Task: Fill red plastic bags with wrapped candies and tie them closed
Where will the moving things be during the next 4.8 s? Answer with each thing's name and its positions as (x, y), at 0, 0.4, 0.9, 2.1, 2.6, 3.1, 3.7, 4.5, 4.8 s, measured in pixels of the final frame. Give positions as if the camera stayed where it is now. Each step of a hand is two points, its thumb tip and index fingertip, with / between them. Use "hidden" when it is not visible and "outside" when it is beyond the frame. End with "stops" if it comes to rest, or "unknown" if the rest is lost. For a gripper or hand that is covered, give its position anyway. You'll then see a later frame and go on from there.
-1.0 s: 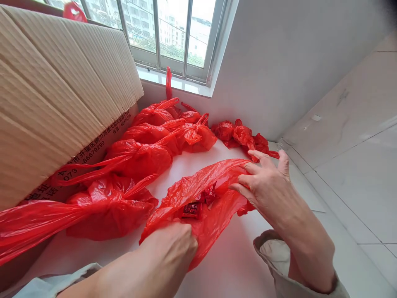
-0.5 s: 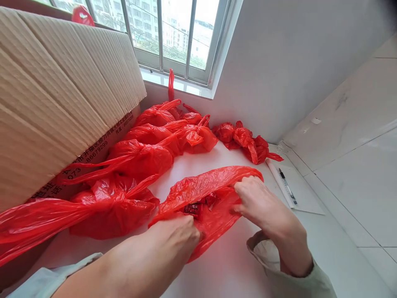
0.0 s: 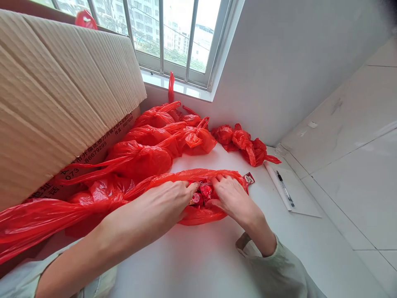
red and white candy packet: (207, 191) (209, 188) (206, 170) (214, 160) (212, 165) (211, 171) (214, 163) (208, 172) (208, 172)
left hand: (175, 201)/(195, 195) (177, 200)/(194, 188) (202, 188)/(202, 185) (211, 166)/(203, 169) (209, 166)/(206, 167) (208, 175)/(194, 182) (206, 178)/(204, 160) (206, 171)/(201, 159) (204, 167)/(203, 165)

